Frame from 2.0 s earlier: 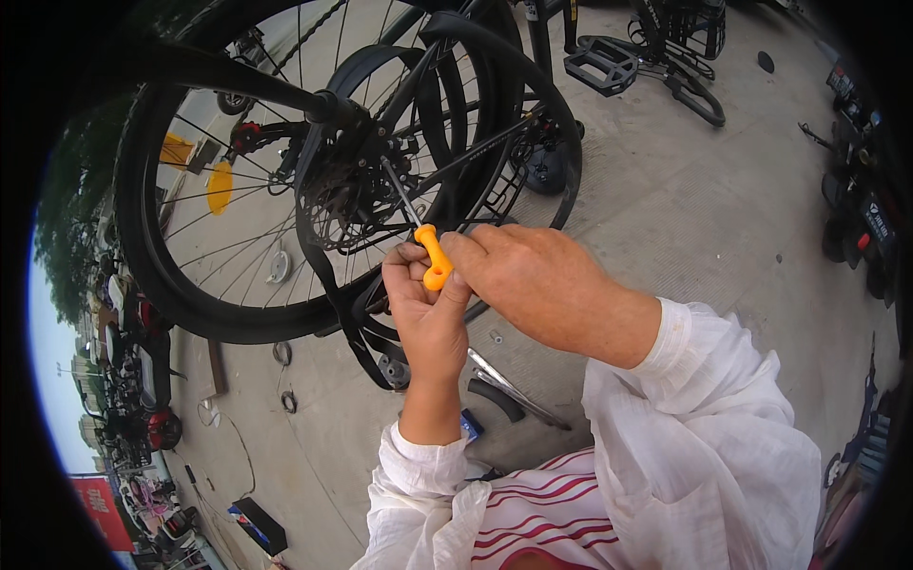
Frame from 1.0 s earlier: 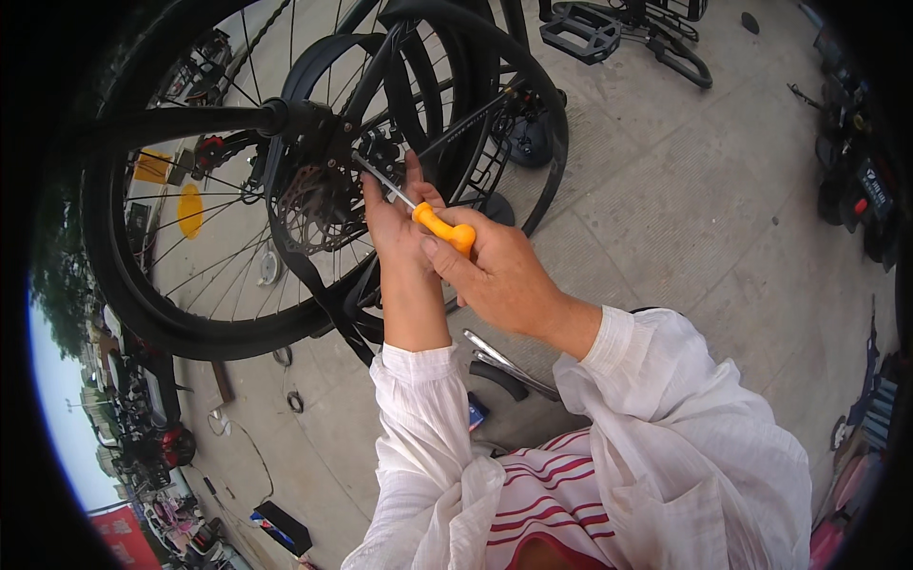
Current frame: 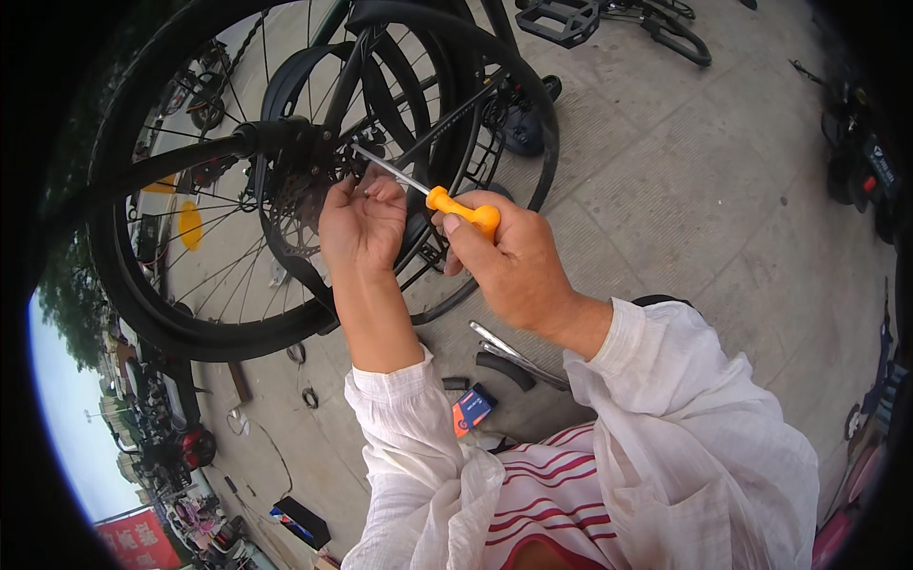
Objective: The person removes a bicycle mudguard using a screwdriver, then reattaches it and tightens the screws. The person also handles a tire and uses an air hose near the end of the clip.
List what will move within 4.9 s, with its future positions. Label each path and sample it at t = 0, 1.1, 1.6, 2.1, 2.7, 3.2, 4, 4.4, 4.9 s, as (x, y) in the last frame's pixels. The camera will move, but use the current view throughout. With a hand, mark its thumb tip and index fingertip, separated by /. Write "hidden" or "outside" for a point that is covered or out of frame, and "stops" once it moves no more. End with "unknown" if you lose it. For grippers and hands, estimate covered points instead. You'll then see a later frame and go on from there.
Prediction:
yellow-handled hex screwdriver: (439, 201) (448, 183) (462, 254) (550, 261) (556, 266) (622, 301) (620, 308) stops
left hand: (354, 174)/(367, 161) (442, 247)/(462, 243) (452, 263)/(454, 246) (525, 318)/(539, 295) (397, 145)/(431, 134) (348, 140)/(364, 130) (355, 127)/(362, 123) (350, 125)/(362, 121) (342, 124)/(351, 117)
right hand: (449, 226)/(443, 222) (448, 234)/(445, 231) (481, 270)/(476, 259) (557, 270)/(550, 264) (534, 280)/(547, 268) (596, 302)/(620, 297) (548, 308)/(552, 291) (441, 220)/(446, 193) (362, 175)/(368, 161)

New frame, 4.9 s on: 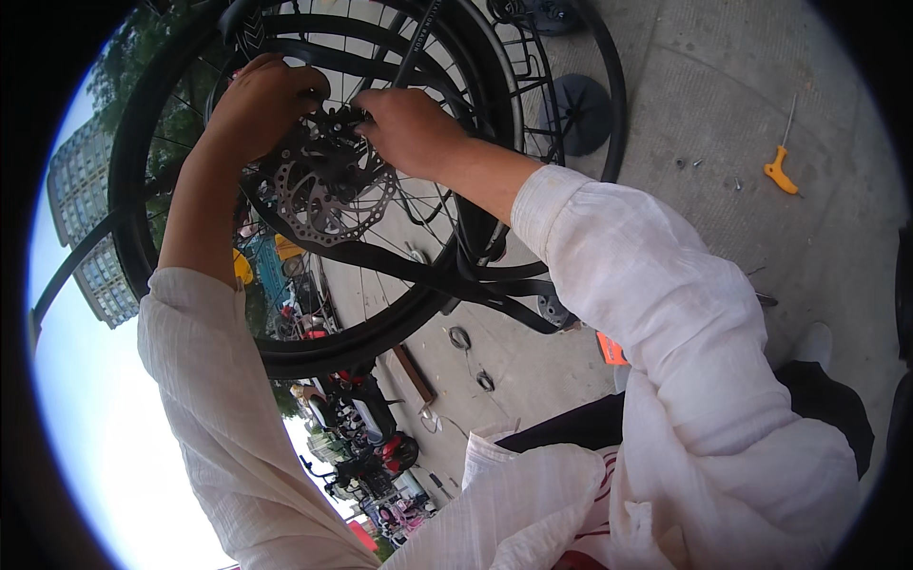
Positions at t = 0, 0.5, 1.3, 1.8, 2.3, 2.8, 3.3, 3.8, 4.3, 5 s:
small metal bolt: (698, 162) (698, 162) (623, 107) hidden hidden hidden hidden hidden hidden (304, 108)
right hand: (365, 127)/(368, 112) (722, 153)/(727, 142) (624, 111)/(627, 106) (325, 122)/(321, 106) (318, 129)/(317, 117) (315, 129)/(320, 119) (310, 124)/(322, 110) (310, 130)/(317, 117) (314, 129)/(319, 113) (315, 129)/(313, 122)

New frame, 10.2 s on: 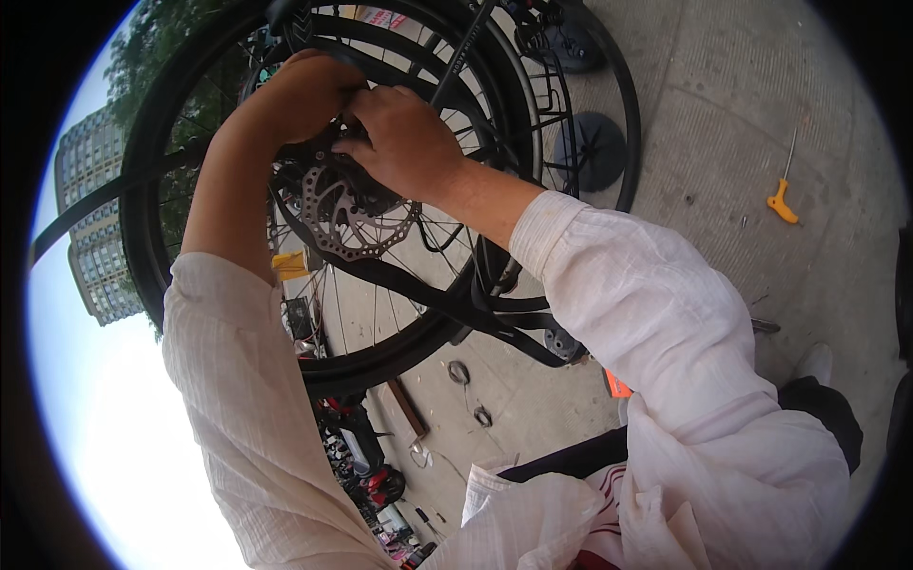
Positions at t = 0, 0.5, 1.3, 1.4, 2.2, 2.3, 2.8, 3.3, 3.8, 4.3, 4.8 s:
right hand: (346, 143)/(350, 117) (355, 142)/(349, 132) (336, 147)/(346, 124) (335, 147)/(345, 124) (353, 156)/(351, 133) (348, 156)/(348, 135) (343, 157)/(349, 136) (333, 160)/(341, 134) (338, 167)/(349, 136) (337, 157)/(347, 133) (340, 158)/(351, 138)

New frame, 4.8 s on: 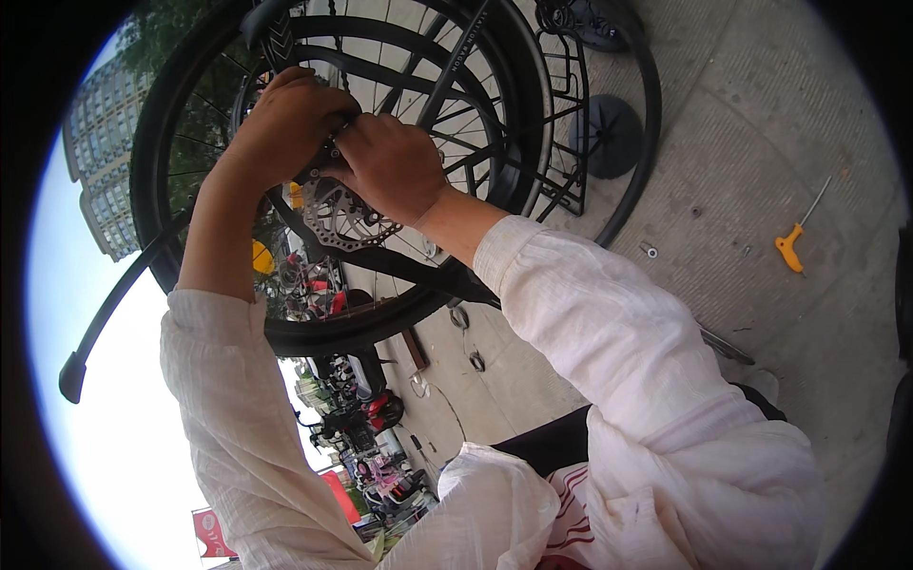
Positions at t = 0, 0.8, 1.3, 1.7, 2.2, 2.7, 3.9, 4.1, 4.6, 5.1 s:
left hand: (329, 116)/(348, 108) (328, 118)/(347, 109) (334, 116)/(348, 98) (347, 123)/(354, 110) (350, 117)/(349, 111) (350, 113)/(349, 112) (346, 110)/(348, 104) (348, 111)/(346, 107) (336, 98)/(333, 98) (358, 98)/(359, 87)
right hand: (336, 162)/(345, 144) (330, 160)/(341, 143) (493, 36)/(513, 41) (554, 56)/(573, 60) (508, 79)/(517, 75) (387, 155)/(391, 134) (385, 143)/(396, 132) (385, 144)/(396, 135) (548, 84)/(556, 76) (757, 250)/(749, 239)

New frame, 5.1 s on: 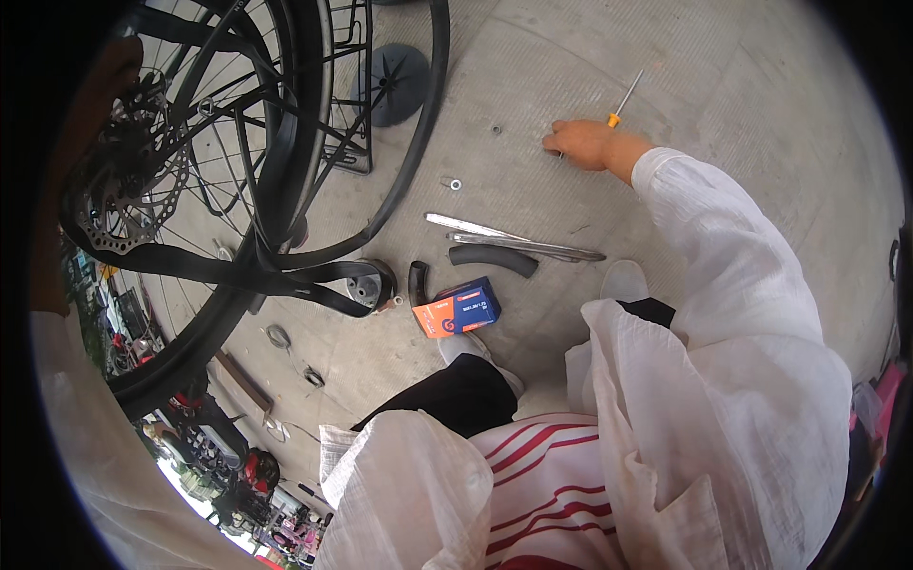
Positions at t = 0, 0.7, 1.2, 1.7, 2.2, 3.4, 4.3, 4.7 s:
small metal bolt: (558, 154) (155, 117) hidden hidden hidden hidden hidden hidden
left hand: (138, 64)/(142, 57) (133, 75)/(131, 72) (132, 73)/(129, 73) (132, 73)/(132, 71) (134, 70)/(133, 67) (155, 87)/(156, 79) (97, 331)/(92, 315) (275, 384)/(276, 373)
right hand: (569, 154)/(557, 147) (171, 121)/(170, 112) (144, 144)/(150, 129) (138, 147)/(153, 128) (139, 146)/(160, 137) (149, 139)/(177, 126) (143, 129)/(173, 130) (474, 39)/(498, 27)

